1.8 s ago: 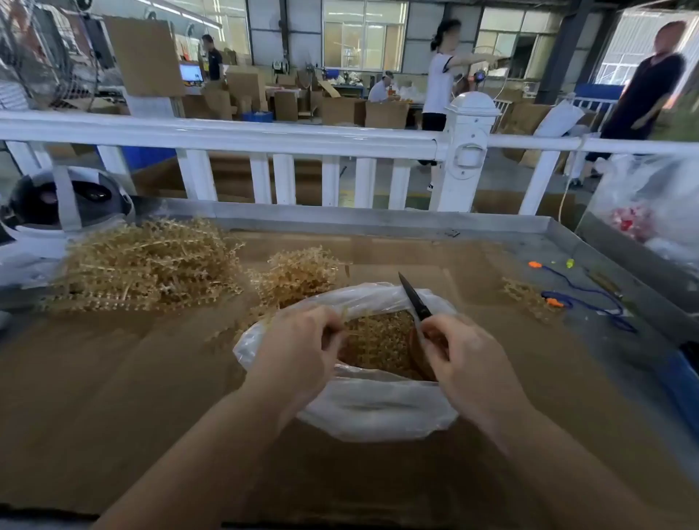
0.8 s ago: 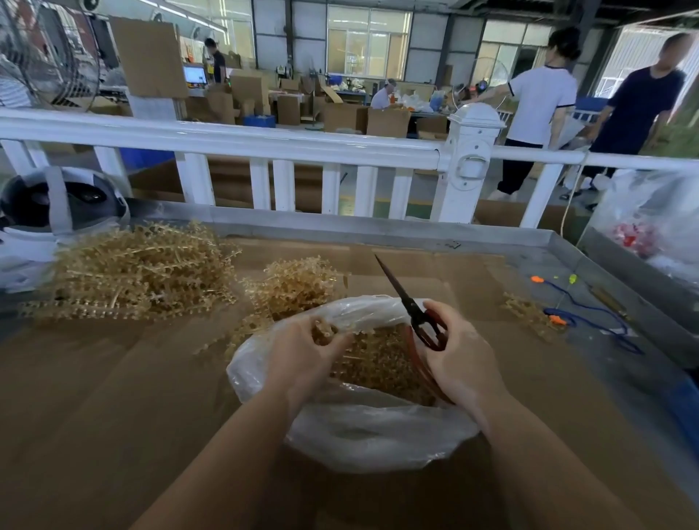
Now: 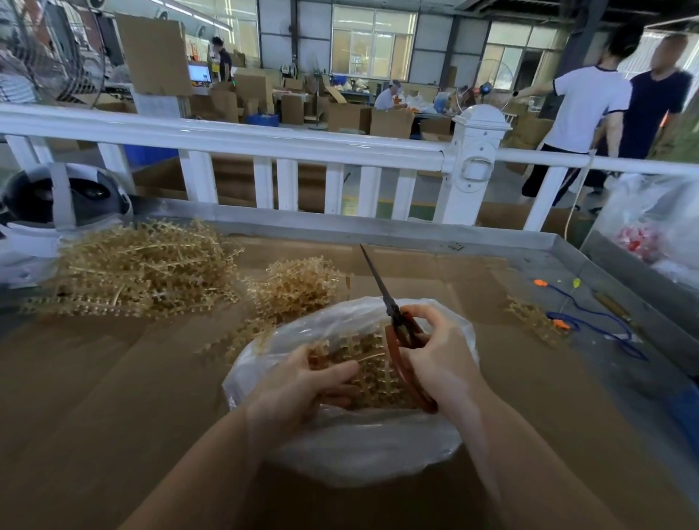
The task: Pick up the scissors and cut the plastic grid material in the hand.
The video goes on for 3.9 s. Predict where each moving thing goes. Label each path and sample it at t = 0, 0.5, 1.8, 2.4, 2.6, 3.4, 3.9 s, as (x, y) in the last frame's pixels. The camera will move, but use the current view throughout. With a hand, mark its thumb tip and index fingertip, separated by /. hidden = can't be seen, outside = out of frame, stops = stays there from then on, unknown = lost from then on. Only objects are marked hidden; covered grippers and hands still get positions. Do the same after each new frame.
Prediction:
red-handled scissors: (399, 326) (394, 317) (391, 367) (394, 367) (394, 366) (395, 370) (391, 366)
gold plastic grid piece: (358, 361) (353, 333) (319, 312) (320, 313) (320, 313) (322, 318) (325, 323)
left hand: (363, 367)/(347, 354) (390, 346)/(368, 339) (335, 315)/(330, 311) (337, 317)/(335, 311) (336, 316)/(334, 311) (340, 322)/(338, 318) (350, 328)/(349, 323)
right hand: (386, 341)/(391, 310) (379, 331)/(390, 296) (364, 388)/(379, 353) (364, 383)/(378, 355) (363, 379)/(378, 361) (378, 375)/(388, 368) (364, 377)/(383, 362)

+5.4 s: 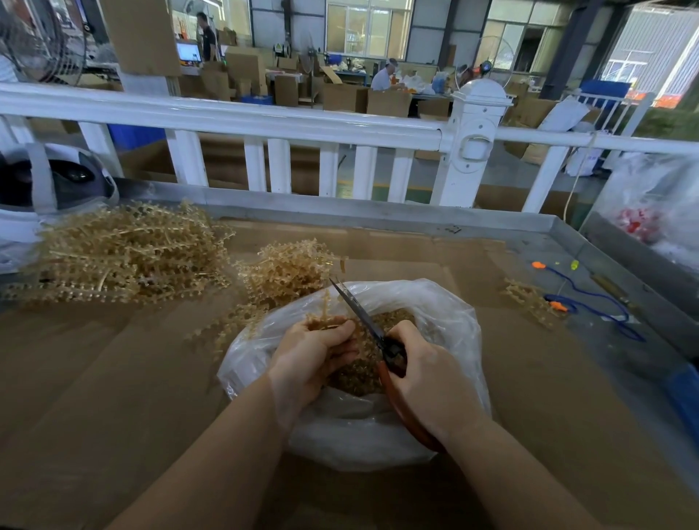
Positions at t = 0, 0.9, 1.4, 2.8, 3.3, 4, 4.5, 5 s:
red-handled scissors: (389, 352) (389, 349) (391, 351) (402, 308) (389, 333) (385, 348) stops
gold plastic grid piece: (336, 323) (340, 326) (339, 326) (349, 309) (312, 299) (305, 297) stops
left hand: (356, 329)/(352, 324) (360, 336)/(357, 333) (360, 338)/(357, 332) (354, 335)/(353, 324) (334, 307)/(324, 295) (325, 308)/(313, 296) (323, 310)/(317, 296) (330, 313)/(320, 302)
right hand: (373, 354)/(379, 339) (373, 352)/(376, 338) (375, 351)/(379, 345) (382, 315)/(389, 297) (360, 341)/(366, 323) (358, 358)/(366, 330) (354, 361)/(362, 330) (354, 357)/(368, 353)

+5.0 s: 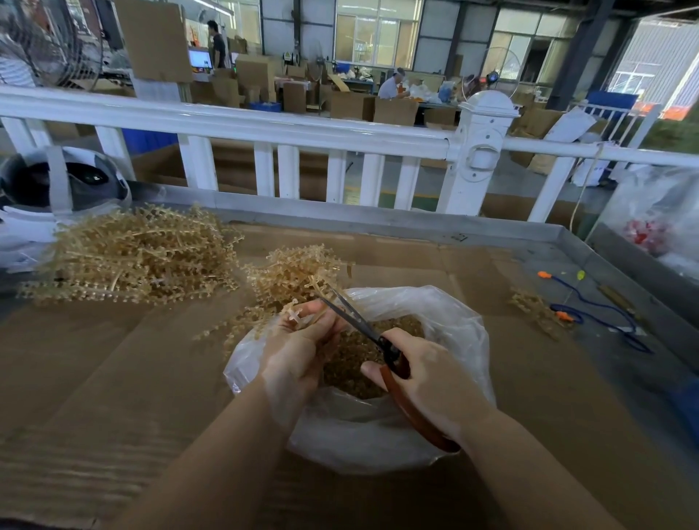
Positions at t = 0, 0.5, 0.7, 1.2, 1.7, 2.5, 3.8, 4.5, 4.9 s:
gold plastic grid piece: (313, 303) (317, 304) (318, 306) (325, 314) (326, 312) (327, 311) (332, 311) stops
left hand: (336, 317)/(327, 306) (338, 323)/(325, 312) (339, 322)/(327, 311) (348, 325)/(340, 315) (346, 321)/(339, 312) (344, 323)/(345, 312) (345, 323)/(347, 308) (339, 314)/(342, 310) (340, 317)/(346, 314)
right hand: (360, 361)/(374, 357) (365, 366)/(378, 357) (367, 367)/(381, 362) (364, 362)/(380, 355) (361, 356)/(374, 335) (361, 359)/(374, 331) (363, 353)/(375, 347) (359, 355)/(373, 336) (354, 353)/(369, 335)

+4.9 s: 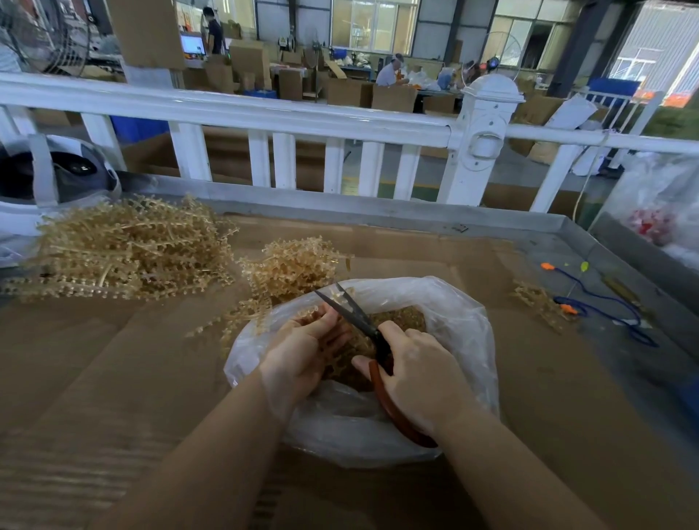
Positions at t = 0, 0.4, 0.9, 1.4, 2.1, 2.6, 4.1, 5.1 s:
red-handled scissors: (381, 348) (379, 347) (378, 346) (386, 341) (391, 337) (396, 332) (381, 350) (385, 354)
gold plastic grid piece: (332, 308) (334, 307) (340, 306) (345, 306) (346, 301) (353, 289) (338, 294) (337, 294)
left hand: (340, 313)/(346, 310) (344, 313)/(351, 312) (342, 316)/(347, 317) (346, 324)/(355, 315) (334, 305)/(350, 304) (349, 301)/(362, 297) (339, 319)/(342, 309) (337, 307)/(338, 302)
right hand: (355, 351)/(370, 332) (350, 347)/(368, 338) (349, 347)/(369, 337) (358, 338)/(378, 341) (363, 339)/(378, 334) (367, 331)/(381, 330) (350, 356)/(368, 346) (357, 358)/(378, 353)

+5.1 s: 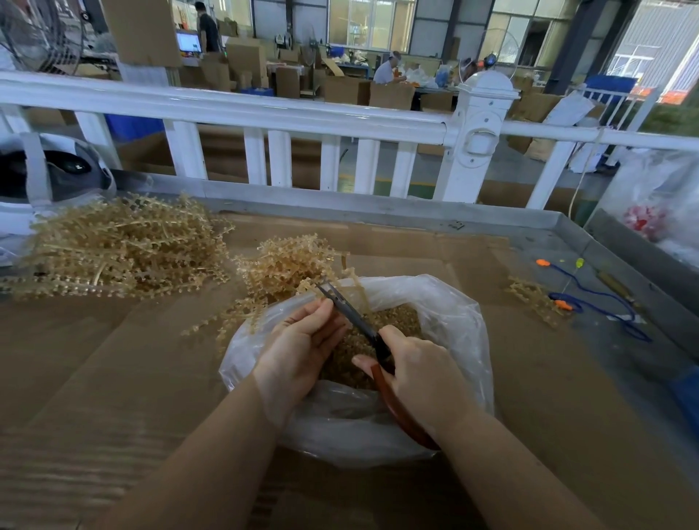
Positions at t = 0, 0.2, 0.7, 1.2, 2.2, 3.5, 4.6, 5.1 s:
red-handled scissors: (381, 351) (382, 350) (375, 346) (379, 348) (384, 343) (376, 349) (377, 349) (375, 311)
gold plastic grid piece: (333, 292) (336, 292) (339, 296) (343, 296) (349, 300) stops
left hand: (333, 304)/(334, 299) (333, 308)/(330, 311) (335, 311)/(339, 310) (340, 312)/(342, 317) (341, 311)/(347, 314) (337, 323)/(343, 321) (345, 323)/(344, 324) (356, 311)/(360, 306)
right hand: (353, 355)/(374, 350) (352, 355)/(374, 352) (348, 351)/(367, 335) (351, 349)/(371, 341) (356, 341)/(375, 343) (345, 351)/(364, 328) (349, 345)/(366, 336) (357, 315)/(360, 291)

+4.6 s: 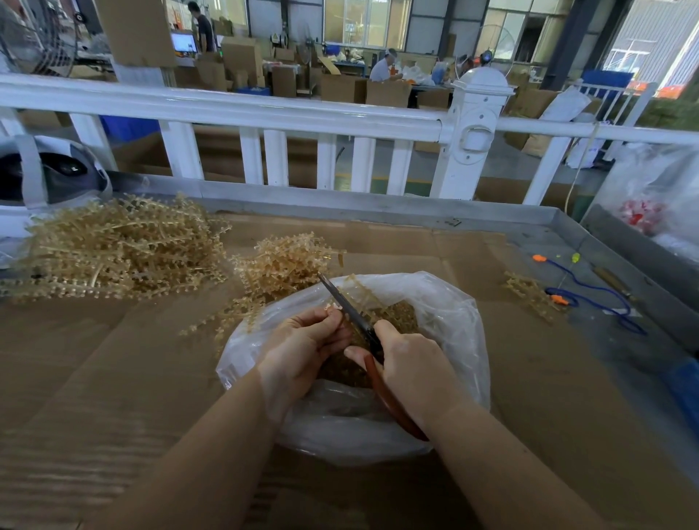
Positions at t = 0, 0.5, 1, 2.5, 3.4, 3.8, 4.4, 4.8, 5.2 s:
red-handled scissors: (375, 344) (373, 307) (418, 275) (390, 308) (380, 311) (394, 323) (389, 343) stops
gold plastic grid piece: (347, 303) (349, 300) (372, 272) (347, 307) (339, 307) (326, 296) (313, 296) stops
left hand: (343, 320)/(342, 320) (354, 307)/(357, 302) (355, 298)/(333, 270) (372, 327)/(369, 319) (366, 323)/(369, 319) (339, 308)/(339, 303) (329, 299)/(334, 296) (342, 309)/(342, 290) (344, 312)/(342, 298)
right hand: (346, 341)/(363, 332) (355, 311)/(357, 288) (386, 279)/(391, 254) (369, 316)/(369, 302) (356, 327)/(366, 297) (361, 323)/(378, 311) (360, 348)/(376, 341) stops

